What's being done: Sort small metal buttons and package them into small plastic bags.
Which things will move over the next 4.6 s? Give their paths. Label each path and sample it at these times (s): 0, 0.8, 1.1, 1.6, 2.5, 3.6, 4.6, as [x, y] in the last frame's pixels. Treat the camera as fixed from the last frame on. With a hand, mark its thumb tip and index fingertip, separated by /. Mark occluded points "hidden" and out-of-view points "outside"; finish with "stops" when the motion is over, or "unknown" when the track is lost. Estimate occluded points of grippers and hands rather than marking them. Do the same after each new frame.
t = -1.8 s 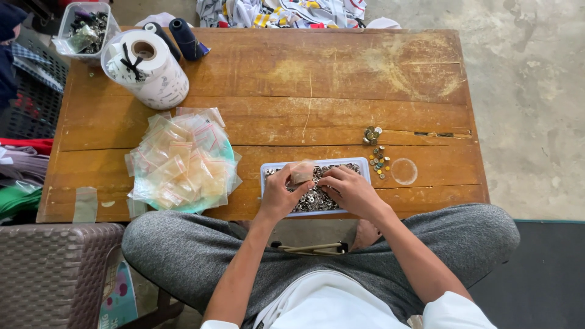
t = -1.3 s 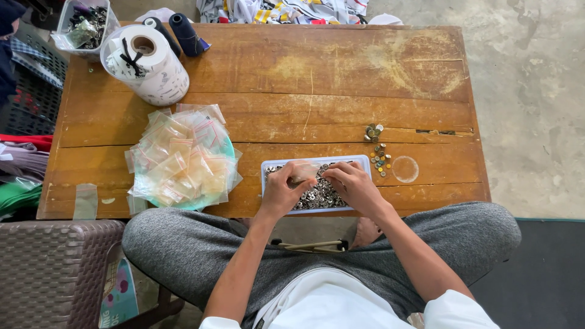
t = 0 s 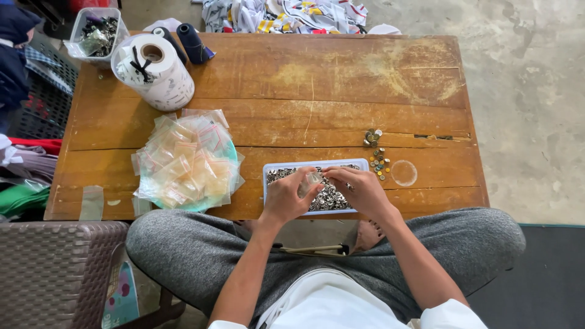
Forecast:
small clear plastic zip bag: [310, 182] [313, 183] [297, 184] [298, 183] [303, 184] [311, 189] [309, 175]
left hand: [323, 186]/[316, 173] [326, 183]/[325, 176] [307, 183]/[309, 176] [310, 187]/[306, 177] [318, 189]/[312, 181] [324, 194]/[317, 183] [318, 187]/[310, 173]
right hand: [334, 179]/[324, 175] [336, 178]/[327, 169] [322, 196]/[317, 182] [325, 186]/[318, 184] [321, 180]/[328, 184] [328, 179]/[317, 173] [323, 192]/[320, 174]

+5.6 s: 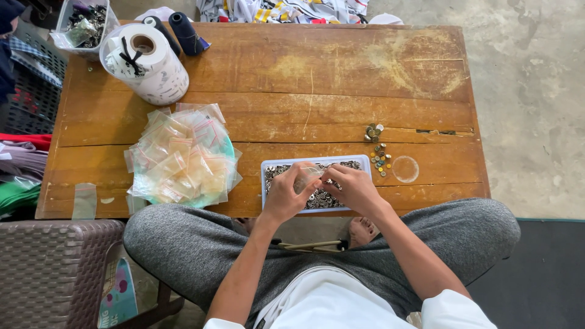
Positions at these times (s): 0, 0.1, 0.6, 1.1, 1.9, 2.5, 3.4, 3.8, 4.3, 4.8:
small clear plastic zip bag: [308, 178] [307, 178] [308, 178] [314, 189] [310, 169] [298, 165] [299, 177] [302, 177] stops
left hand: [322, 182]/[313, 170] [322, 182]/[313, 169] [320, 181]/[316, 172] [329, 193]/[325, 183] [320, 187]/[309, 170] [312, 178]/[300, 162] [316, 178]/[307, 167] [316, 180]/[309, 170] stops
right hand: [323, 186]/[326, 182] [321, 184]/[323, 183] [326, 177]/[322, 176] [328, 182]/[323, 179] [320, 194]/[322, 187] [317, 180]/[318, 176] [328, 182]/[318, 181] [327, 175]/[319, 170] [325, 180]/[318, 172] [325, 179]/[320, 176]

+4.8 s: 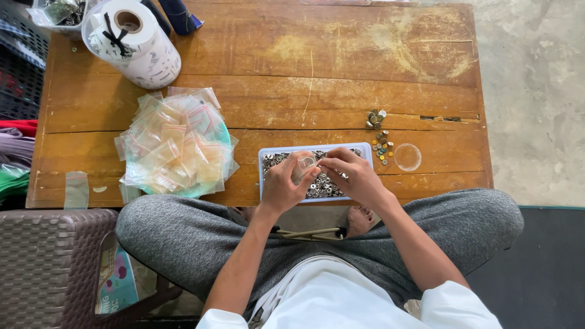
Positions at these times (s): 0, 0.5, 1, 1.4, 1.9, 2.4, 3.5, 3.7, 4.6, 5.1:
left hand: [319, 172]/[313, 158] [326, 178]/[321, 163] [321, 173]/[319, 161] [320, 171]/[319, 162] [321, 170]/[320, 160] [321, 174]/[318, 160] [314, 168]/[307, 149] [314, 174]/[301, 153] [316, 171]/[303, 158] [316, 171]/[306, 158]
right hand: [326, 167]/[320, 165] [323, 169]/[319, 165] [325, 167]/[321, 160] [321, 179]/[318, 173] [323, 180]/[321, 176] [327, 165]/[322, 161] [323, 171]/[319, 162] [319, 178]/[315, 167] [326, 173]/[320, 172] [329, 172]/[318, 169]

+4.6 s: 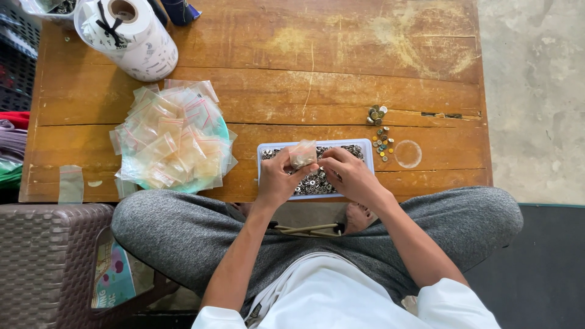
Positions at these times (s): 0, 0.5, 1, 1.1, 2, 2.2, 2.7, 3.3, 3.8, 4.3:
small clear plastic zip bag: [303, 154] [301, 162] [311, 168] [311, 170] [309, 167] [308, 167] [311, 170] [311, 165] [313, 162] [305, 158]
left hand: [317, 167]/[304, 153] [317, 166]/[307, 153] [324, 172]/[316, 160] [326, 176]/[317, 163] [319, 166]/[317, 160] [318, 166]/[318, 161] [324, 173]/[319, 163] [322, 171]/[318, 159] [322, 173]/[316, 154] [313, 165]/[309, 154]
right hand: [326, 168]/[321, 167] [329, 168]/[318, 165] [329, 162]/[326, 159] [326, 166]/[324, 163] [324, 173]/[323, 169] [323, 175]/[322, 170] [326, 162]/[325, 158] [334, 155]/[327, 148] [326, 174]/[328, 171] [323, 173]/[322, 171]

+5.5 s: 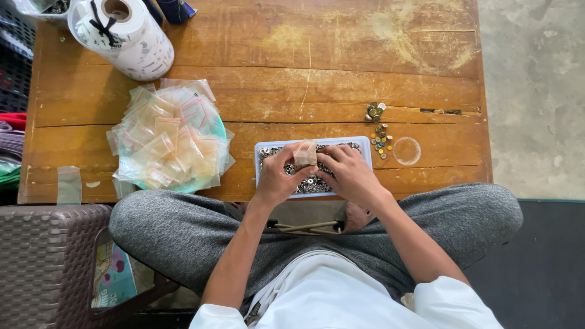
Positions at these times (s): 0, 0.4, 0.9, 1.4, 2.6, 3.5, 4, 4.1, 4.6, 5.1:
small clear plastic zip bag: [305, 154] [302, 154] [302, 160] [301, 160] [307, 166] stops
left hand: [316, 168]/[306, 148] [318, 168]/[307, 146] [316, 165]/[308, 153] [315, 164]/[308, 153] [319, 170]/[319, 159] stops
right hand: [321, 173]/[316, 157] [322, 170]/[321, 167] [323, 168]/[321, 168] [333, 162]/[322, 163] [331, 155]/[327, 150] [326, 166]/[318, 158] [324, 161]/[318, 156] [326, 159]/[320, 154] [319, 166]/[314, 161] [321, 170]/[319, 163]

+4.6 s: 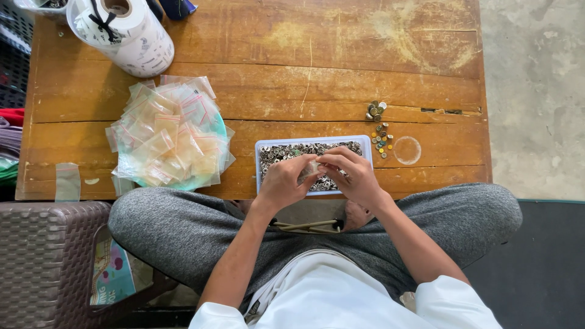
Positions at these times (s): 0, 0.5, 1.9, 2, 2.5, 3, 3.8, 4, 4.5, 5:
small clear plastic zip bag: [310, 170] [308, 166] [308, 165] [308, 165] [308, 165] [310, 170] [302, 155] [296, 151] [294, 152] [299, 159]
left hand: [321, 174]/[319, 160] [317, 168]/[317, 159] [318, 167]/[316, 162] [318, 167]/[317, 162] [318, 167]/[317, 162] [324, 174]/[319, 164] [315, 170]/[308, 154] [311, 171]/[299, 144] [307, 159]/[301, 145] [314, 167]/[308, 147]
right hand: [320, 165]/[315, 160] [322, 170]/[320, 162] [325, 166]/[319, 163] [325, 166]/[318, 163] [327, 161]/[319, 160] [321, 166]/[319, 163] [332, 153]/[327, 147] [320, 165]/[316, 156] [319, 174]/[317, 172] [322, 162]/[319, 156]

